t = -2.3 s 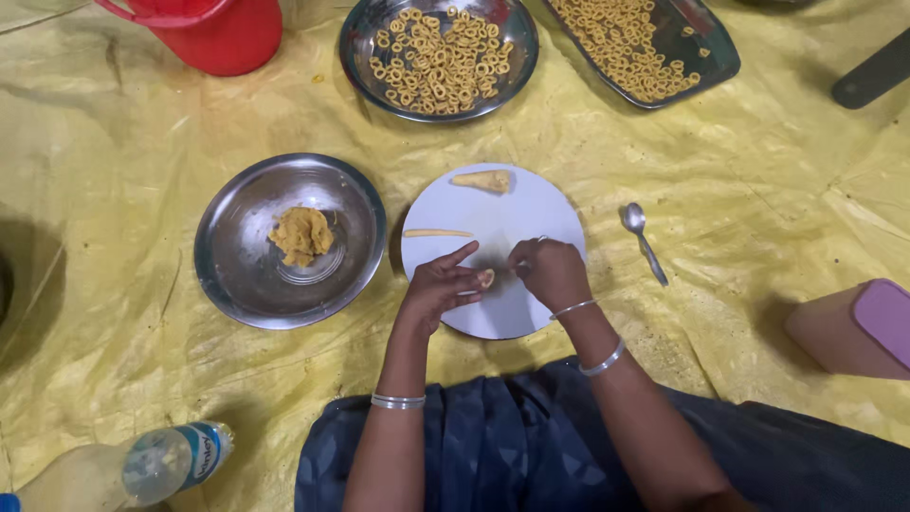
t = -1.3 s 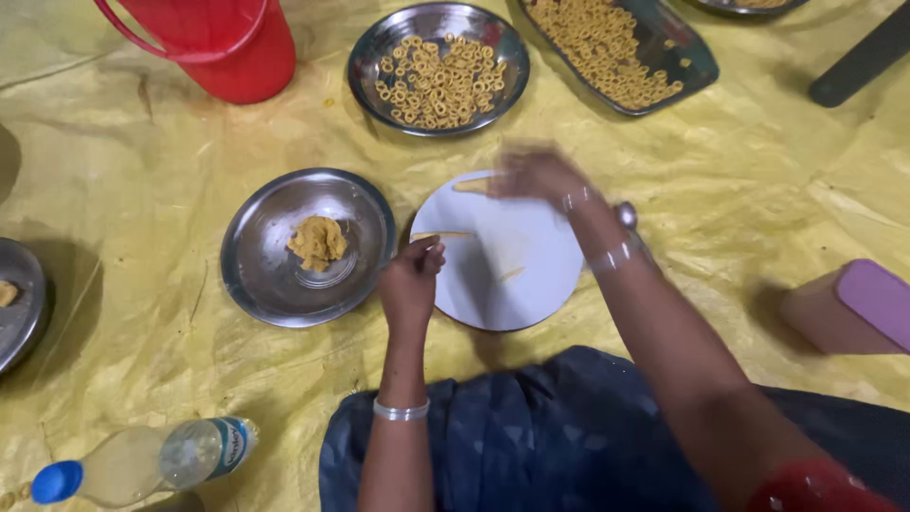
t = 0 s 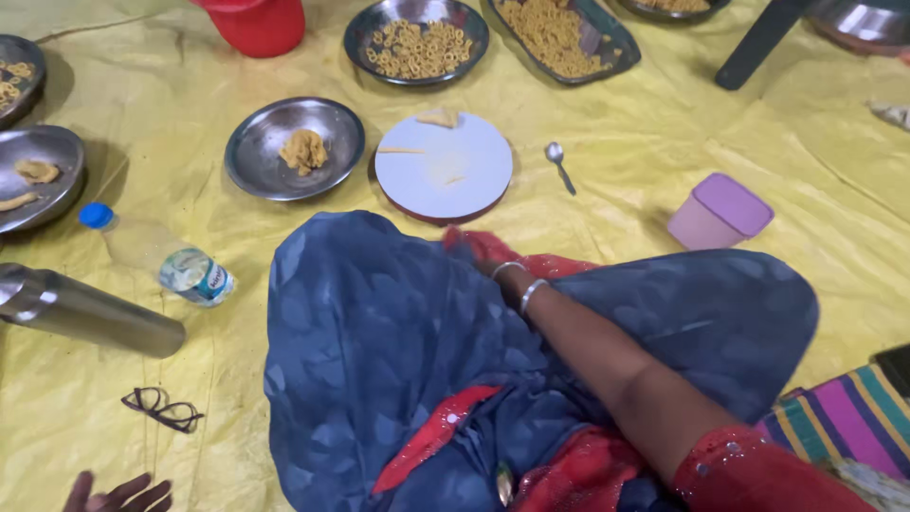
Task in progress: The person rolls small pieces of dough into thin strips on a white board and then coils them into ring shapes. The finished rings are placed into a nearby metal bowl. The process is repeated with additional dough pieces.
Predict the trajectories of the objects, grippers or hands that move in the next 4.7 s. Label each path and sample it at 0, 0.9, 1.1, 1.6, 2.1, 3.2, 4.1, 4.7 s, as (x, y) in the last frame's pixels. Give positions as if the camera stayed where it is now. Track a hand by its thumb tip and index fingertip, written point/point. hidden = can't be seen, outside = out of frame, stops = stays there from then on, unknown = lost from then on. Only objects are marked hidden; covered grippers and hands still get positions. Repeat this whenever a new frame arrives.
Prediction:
left hand: (103, 460)/(148, 455) (217, 277)/(196, 247) (348, 168)/(353, 144) (416, 226)/(400, 187) (419, 223)/(398, 177) stops
right hand: (444, 268)/(454, 265) (433, 293)/(447, 283) (453, 231)/(460, 228) (431, 207)/(445, 168) (431, 208)/(448, 169) (435, 220)/(452, 180) (442, 201)/(457, 172) (440, 209)/(462, 177)

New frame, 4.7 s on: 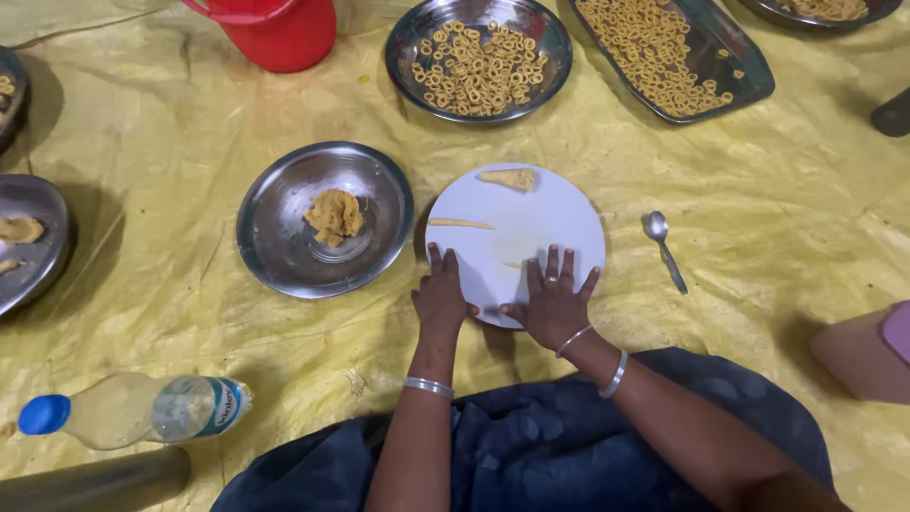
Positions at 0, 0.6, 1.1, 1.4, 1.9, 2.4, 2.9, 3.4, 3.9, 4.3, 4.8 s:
small dough piece: (516, 265) hidden hidden hidden hidden hidden (498, 259) (500, 264) (496, 278) (498, 279) (507, 294)
left hand: (474, 315)/(448, 251) (473, 315)/(447, 251) (476, 313)/(448, 250) (473, 316)/(448, 250) (474, 316)/(448, 251) (474, 289)/(469, 284) (486, 255)/(490, 255) (489, 256)/(494, 264) (493, 274)/(497, 282) (497, 276)/(496, 281) (498, 272)/(494, 274)
right hand: (504, 312)/(534, 263) (486, 306)/(517, 255) (484, 306)/(509, 253) (478, 334)/(508, 279) (500, 319)/(513, 272) (511, 285)/(511, 286) (513, 260)/(508, 248) (508, 263)/(504, 256) (508, 270)/(501, 251) (516, 259)/(507, 257) (523, 269)/(506, 293)

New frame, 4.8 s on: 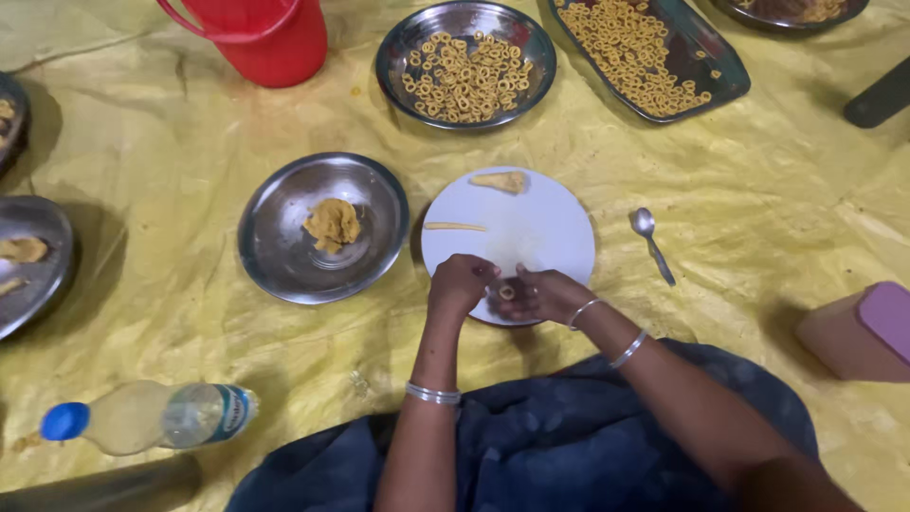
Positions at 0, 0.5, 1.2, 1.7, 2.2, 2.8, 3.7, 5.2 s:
long thin dough strip: (455, 226) (455, 226) (455, 226) (455, 226) (455, 226) (455, 226) (497, 261) (506, 276)
left hand: (498, 271)/(493, 273) (498, 396)/(496, 316) unknown
right hand: (521, 268)/(505, 292) (539, 182)/(519, 164) (445, 463)/(438, 452) (446, 429)/(450, 407) (516, 291)/(526, 290) (600, 223)/(598, 218) (613, 205)/(605, 198) (573, 210)/(565, 201)

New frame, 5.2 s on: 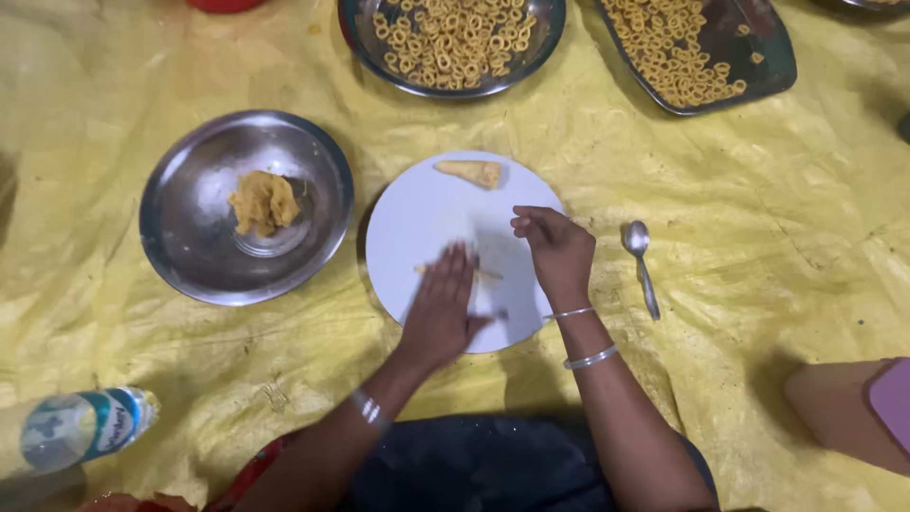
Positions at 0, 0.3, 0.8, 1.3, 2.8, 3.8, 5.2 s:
long thin dough strip: (458, 272) (454, 246) (456, 261) (466, 271) (460, 259) (461, 260) (471, 262)
left hand: (496, 314)/(466, 251) (482, 261)/(457, 201) (474, 290)/(456, 232) (484, 309)/(456, 248) (522, 300)/(492, 243) (529, 294)/(503, 241) (511, 291)/(486, 236)
right hand: (525, 223)/(517, 211) (533, 224)/(526, 211) (528, 228)/(519, 213) (522, 230)/(513, 219) (556, 218)/(548, 203) (548, 226)/(541, 209) (540, 225)/(533, 207)

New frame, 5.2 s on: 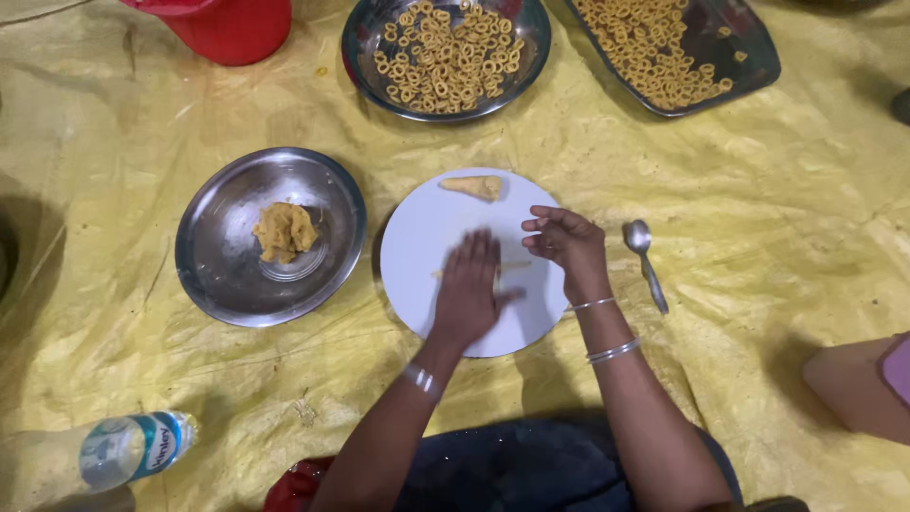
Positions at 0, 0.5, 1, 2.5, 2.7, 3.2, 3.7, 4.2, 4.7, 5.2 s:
long thin dough strip: (482, 269) (481, 270) (492, 294) (481, 256) (486, 275) (478, 245) (485, 271) (481, 290) (478, 264) (475, 257)
left hand: (521, 294)/(494, 242) (490, 277)/(460, 232) (510, 339)/(474, 287) (491, 259)/(460, 209) (492, 308)/(467, 248) (484, 247)/(447, 199) (486, 292)/(462, 240) (488, 333)/(466, 271) (481, 234)/(445, 185) (480, 225)/(444, 177)

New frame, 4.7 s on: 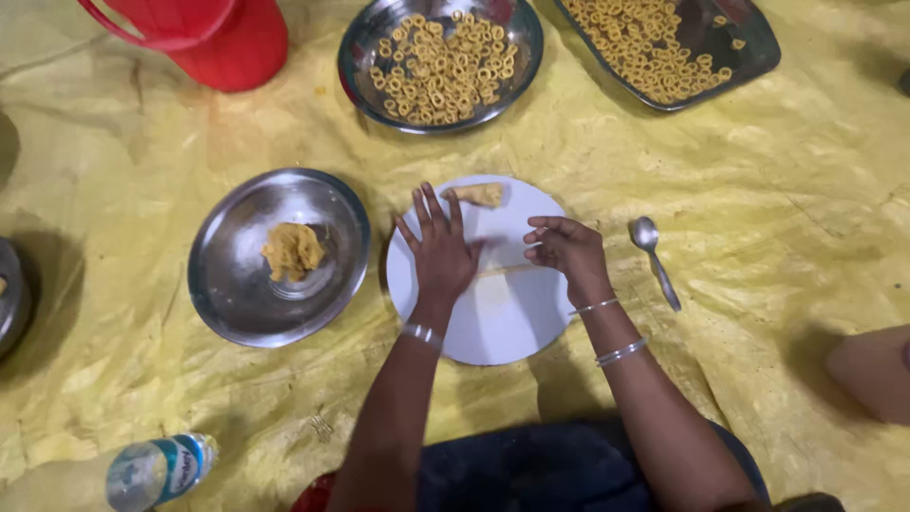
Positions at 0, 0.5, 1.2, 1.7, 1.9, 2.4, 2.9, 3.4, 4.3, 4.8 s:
long thin dough strip: (488, 272) (485, 265) (491, 273) (495, 294) (492, 270) (486, 286) (485, 280) (486, 280) (491, 277) (500, 304)
left hand: (489, 241)/(450, 195) (488, 232)/(449, 187) (509, 245)/(468, 193) (517, 282)/(486, 230) (514, 243)/(482, 192) (549, 326)/(513, 269) (501, 320)/(457, 275) (484, 325)/(454, 277) (494, 247)/(450, 205) (506, 299)/(479, 248)

